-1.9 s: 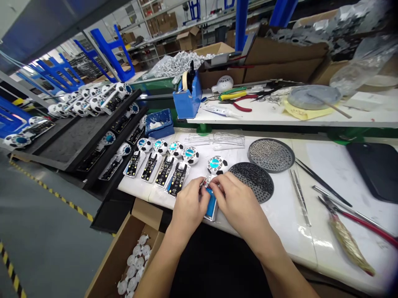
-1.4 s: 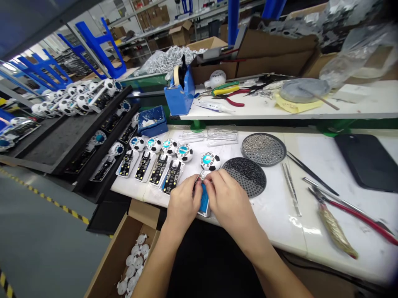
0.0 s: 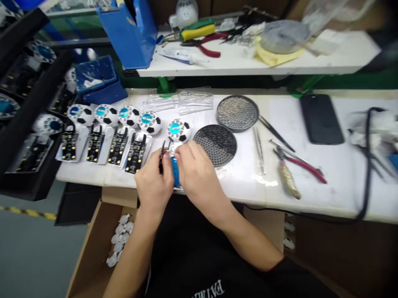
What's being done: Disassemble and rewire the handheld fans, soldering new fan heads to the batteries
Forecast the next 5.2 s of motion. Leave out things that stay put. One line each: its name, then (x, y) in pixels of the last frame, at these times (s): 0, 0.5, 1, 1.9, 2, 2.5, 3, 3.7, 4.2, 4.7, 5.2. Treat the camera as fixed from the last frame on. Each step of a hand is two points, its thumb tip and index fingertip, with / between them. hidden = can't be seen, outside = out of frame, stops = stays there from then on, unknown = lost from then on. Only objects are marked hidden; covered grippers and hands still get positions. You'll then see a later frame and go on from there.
black forked circuit board: (162, 161) (172, 163) (166, 164) (172, 165) (172, 165) (174, 164) (158, 162) (171, 169) (172, 167) (167, 168) (168, 170)
cutters with one red and one taped handle: (290, 167) (290, 161) (264, 164) (192, 175) (193, 174) (197, 173) (196, 171) (196, 172) (193, 172) (195, 175) (193, 176)
left hand: (166, 156)/(165, 149) (181, 163)/(175, 146) (174, 168)/(167, 147) (180, 174)/(170, 150) (181, 174)/(169, 149) (183, 168)/(176, 146) (175, 162)/(167, 139) (176, 157)/(180, 155) (176, 156)/(179, 155) (179, 158)/(182, 152) (175, 159)/(180, 156)
right hand: (177, 154)/(175, 158) (283, 173)/(299, 181) unknown

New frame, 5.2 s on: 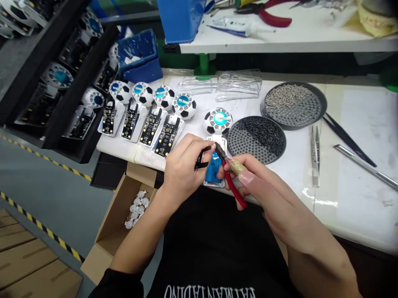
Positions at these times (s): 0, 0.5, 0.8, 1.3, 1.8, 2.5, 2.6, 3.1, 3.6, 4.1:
black forked circuit board: (201, 159) (206, 159) (206, 159) (189, 161) (191, 152) (191, 154) (191, 154) (191, 155) (192, 153) (205, 160)
cutters with one red and one taped handle: (231, 171) (229, 175) (228, 176) (229, 170) (231, 173) (235, 171) (234, 171) (233, 171) (236, 173) (241, 168)
left hand: (211, 148)/(217, 147) (214, 151)/(219, 152) (214, 151)/(218, 150) (209, 150)/(205, 161) (214, 146)/(209, 164) (215, 151)/(208, 168) (215, 150)/(209, 167) (218, 151)/(210, 168) (215, 155)/(212, 168) (219, 156)/(220, 149)
right hand: (239, 168)/(227, 178) (233, 174)/(227, 183) (232, 175)/(225, 180) (230, 181)/(224, 176) (229, 182)/(224, 177) (236, 179)/(227, 179) (237, 178)/(226, 177) (236, 179)/(226, 183) (240, 183)/(233, 186) (247, 177)/(237, 179)

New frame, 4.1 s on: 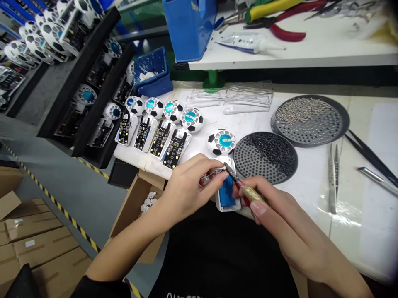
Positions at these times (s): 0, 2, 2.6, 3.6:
black forked circuit board: (208, 177) hidden hidden (197, 194)
cutters with one red and one taped handle: (244, 190) (239, 195) (240, 195) (234, 192)
left hand: (223, 175)/(224, 168) (221, 176)/(214, 178) (217, 172)/(214, 180) (215, 187)/(213, 186)
right hand: (249, 201)/(240, 200) (242, 205)/(233, 202) (246, 200)/(234, 199) (253, 189)/(229, 194)

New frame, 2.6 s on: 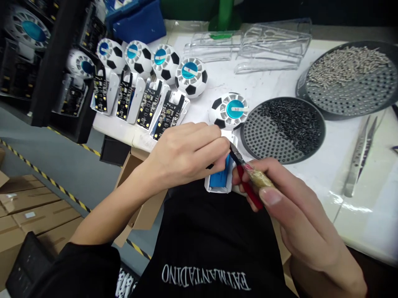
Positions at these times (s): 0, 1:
left hand: (222, 148)/(217, 158) (219, 167)/(217, 165)
right hand: (261, 183)/(241, 181) (272, 170)/(238, 175)

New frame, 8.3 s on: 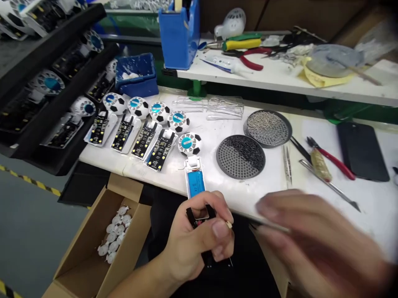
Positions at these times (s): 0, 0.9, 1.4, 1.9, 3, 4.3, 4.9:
black forked circuit board: (204, 228) (211, 222) (214, 228) (202, 207) (220, 211) (209, 203) (207, 206)
tiny cream connector plug: (229, 224) (240, 212) (241, 206) (260, 216) (231, 208) hidden hidden
left hand: (226, 225)/(228, 225) (235, 210)/(242, 215) (233, 225)/(253, 205) (211, 210)/(221, 187) (228, 221)/(232, 181) (231, 210)/(221, 191) (239, 227)/(218, 186)
right hand: (256, 226)/(252, 220) (244, 211)/(244, 208) (244, 205)/(246, 201) (256, 208)/(254, 206) (236, 207)/(235, 204) (234, 211)/(233, 210) (240, 221)/(234, 215)

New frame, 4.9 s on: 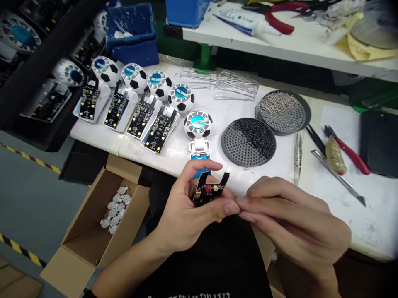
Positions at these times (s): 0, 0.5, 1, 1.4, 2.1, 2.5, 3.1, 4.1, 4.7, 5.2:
black forked circuit board: (208, 192) (211, 195) (203, 189) (213, 195) (217, 198) (217, 198) (217, 198) (170, 177) (212, 180) (318, 138)
tiny cream connector plug: hidden (248, 219) (240, 207) (234, 199) (227, 194) (227, 195) (227, 195) hidden hidden hidden
left hand: (244, 216)/(222, 171) (242, 213)/(221, 181) (231, 201)/(213, 179) (222, 198)/(231, 182) (226, 201)/(242, 175) (225, 202)/(241, 174) (226, 202)/(241, 174) (171, 177)/(183, 145) (216, 179)/(211, 151) unknown
right hand: (243, 209)/(239, 203) (237, 216)/(243, 212) (239, 211)/(236, 208) (239, 198)/(239, 200) (235, 199)/(234, 196) (235, 202)/(235, 197) (235, 201)/(235, 197) (206, 194)/(202, 183) (220, 198)/(220, 200) (311, 149)/(303, 150)

